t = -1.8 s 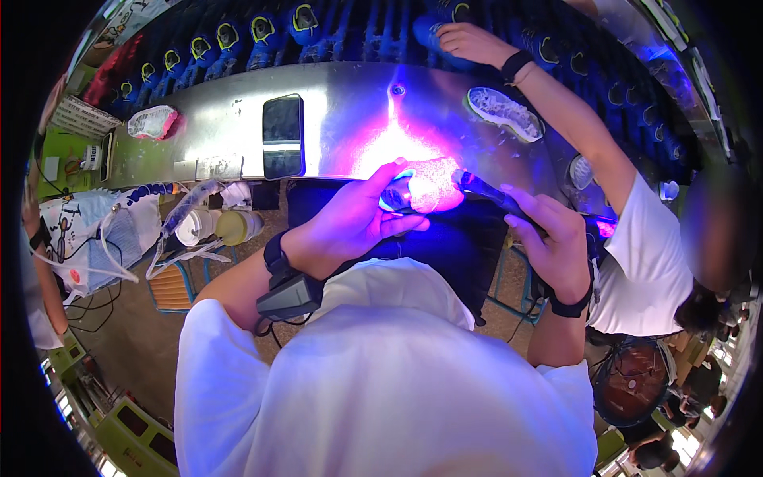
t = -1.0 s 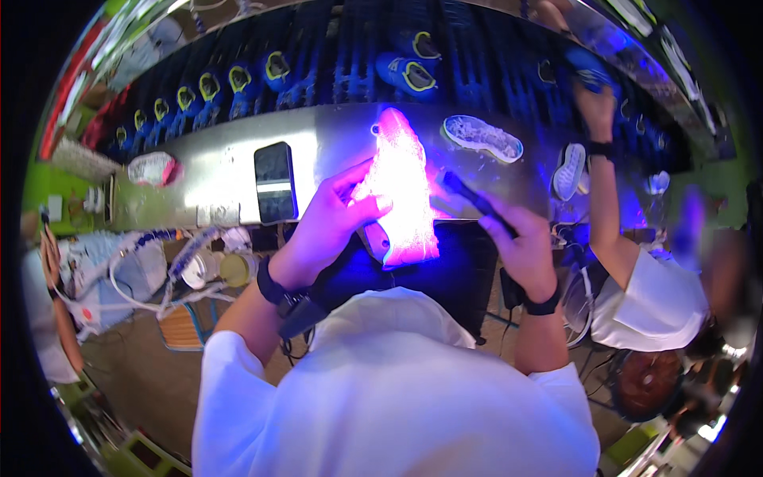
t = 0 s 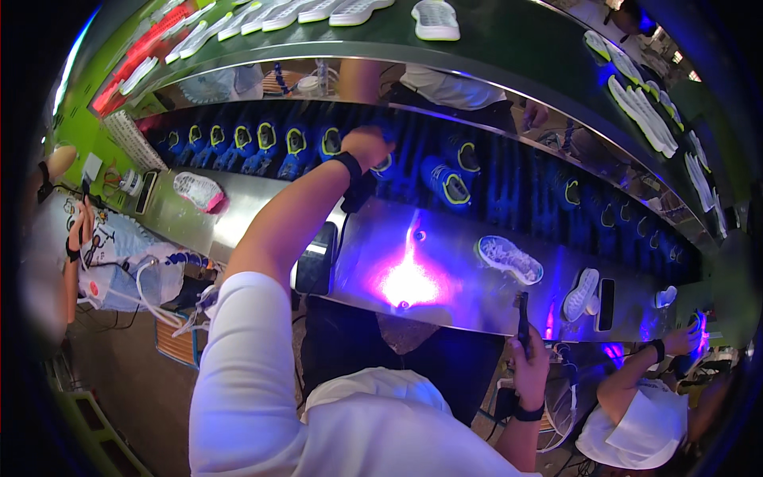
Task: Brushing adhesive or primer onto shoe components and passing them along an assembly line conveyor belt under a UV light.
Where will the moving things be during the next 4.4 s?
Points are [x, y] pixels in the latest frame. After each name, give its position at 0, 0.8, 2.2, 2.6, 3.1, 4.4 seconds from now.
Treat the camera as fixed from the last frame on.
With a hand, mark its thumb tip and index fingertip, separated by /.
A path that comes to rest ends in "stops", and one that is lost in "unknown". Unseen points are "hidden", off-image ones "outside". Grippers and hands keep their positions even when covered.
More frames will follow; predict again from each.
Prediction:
black-handled brush: [523, 320] [522, 304] [524, 304] [517, 331] [502, 339] [502, 346]
blue shoe upper with yellow collar: [445, 181] [462, 169] [440, 192] stops
blue shoe upper with yellow collar: [463, 155] [463, 155] [440, 296] [490, 384] [496, 367] [473, 327]
left hand: [396, 148]/[381, 143] [458, 196]/[448, 158] [408, 308]/[419, 273] [440, 346]/[469, 341] [445, 346]/[469, 340] [427, 327]/[453, 298]
right hand: [516, 344]/[524, 325] [517, 326]/[523, 308] [519, 323]/[529, 303] [517, 357]/[526, 331] [506, 362]/[507, 337] [507, 363]/[512, 341]

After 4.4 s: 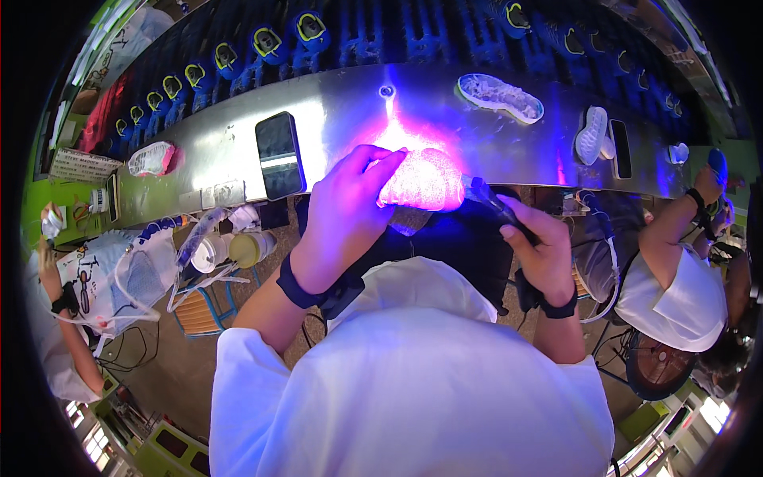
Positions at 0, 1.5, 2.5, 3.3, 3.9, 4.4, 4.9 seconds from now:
black-handled brush: [495, 205] [486, 187] [498, 180] [484, 145] [524, 174] [491, 178] [504, 124]
blue shoe upper with yellow collar: [420, 181] [431, 194] [422, 184] [407, 163] [329, 35] [316, 27] hidden
left hand: [388, 199]/[407, 152] [436, 204]/[424, 191] [396, 163]/[426, 177] [409, 176]/[420, 141] [350, 18]/[327, 27] [344, 33]/[329, 20] [395, 48]/[403, 19]
right hand: [507, 227]/[506, 196] [498, 212]/[492, 183] [524, 206]/[514, 170] [492, 178]/[492, 142] [522, 199]/[528, 178] [495, 202]/[499, 180] [504, 149]/[504, 130]

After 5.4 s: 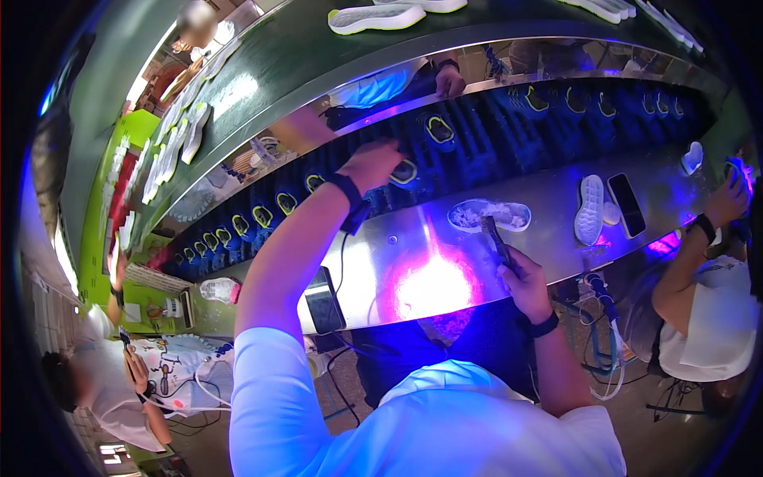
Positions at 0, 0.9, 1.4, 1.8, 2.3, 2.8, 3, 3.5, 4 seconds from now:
black-handled brush: [498, 244] [495, 244] [508, 235] [521, 257] [485, 301] [476, 316] [486, 313] [495, 326] [498, 332]
blue shoe upper with yellow collar: [399, 171] [368, 183] [350, 191] stops
blue shoe upper with yellow collar: [440, 129] [429, 142] [404, 272] [430, 296] [400, 358] [412, 354] [423, 345] [412, 334] [420, 320]
left hand: [385, 175]/[401, 163] [423, 139]/[428, 130] [399, 294]/[415, 267] [431, 302]/[439, 277] [402, 342]/[408, 331] [412, 346]/[421, 338] [421, 345]/[435, 335] [407, 331]/[422, 315] [412, 327]/[419, 295]
right hand: [502, 268]/[503, 245] [498, 271]/[501, 249] [509, 262]/[509, 244] [523, 285]/[524, 261] [493, 324]/[490, 294] [489, 330]/[479, 303] [495, 335]/[488, 303] [504, 344]/[494, 318] [503, 351]/[496, 329]

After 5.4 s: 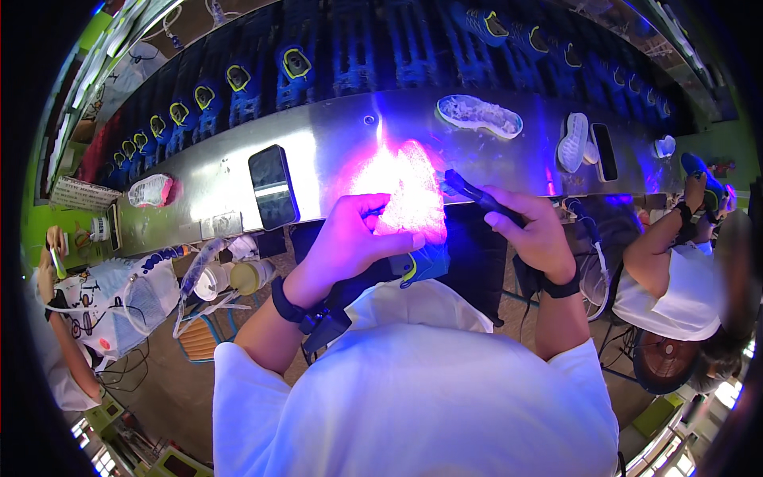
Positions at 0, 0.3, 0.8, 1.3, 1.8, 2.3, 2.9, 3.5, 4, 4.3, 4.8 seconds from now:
black-handled brush: [480, 198] [477, 215] [476, 233] [470, 210] [483, 190] [464, 186] [485, 217] [473, 194] [486, 144] [492, 146] [491, 148]
blue shoe upper with yellow collar: [414, 212] [420, 213] [376, 209] [388, 220] [403, 212] [390, 220] [372, 231] [364, 121] [306, 65] [314, 61] [328, 53]
blue shoe upper with yellow collar: hidden hidden hidden hidden hidden hidden [432, 45] [432, 45] [432, 45] [432, 45] [376, 47]
left hand: [422, 244]/[416, 212] [426, 224]/[414, 205] [390, 203]/[391, 190] [369, 193]/[395, 198] [394, 207]/[430, 228] [384, 208]/[432, 227] [368, 204]/[414, 228] [372, 130]/[365, 103] [316, 52]/[297, 56] [402, 42]/[408, 29] [354, 50]/[371, 43]
right hand: [491, 220]/[484, 190] [483, 237]/[476, 207] [490, 256]/[480, 222] [500, 232]/[482, 196] [501, 214]/[489, 180] [490, 210]/[475, 172] [492, 231]/[482, 201] [485, 216]/[483, 187] [490, 173]/[490, 150] stops

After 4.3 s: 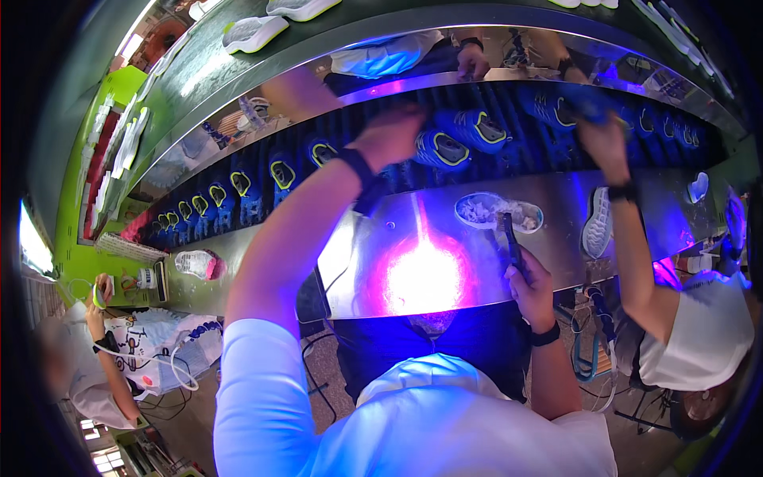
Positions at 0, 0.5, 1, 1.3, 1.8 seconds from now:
blue shoe upper with yellow collar: [335, 161] [347, 155] [360, 148] stops
blue shoe upper with yellow collar: [439, 149] [388, 153] [379, 156] [373, 158] [363, 162]
blue shoe upper with yellow collar: [477, 129] [477, 129] [477, 129] [463, 148] [411, 278]
left hand: [418, 135]/[423, 119] [374, 146]/[389, 136] [456, 128]/[476, 104] [443, 145]/[460, 134] [409, 277]/[413, 237]

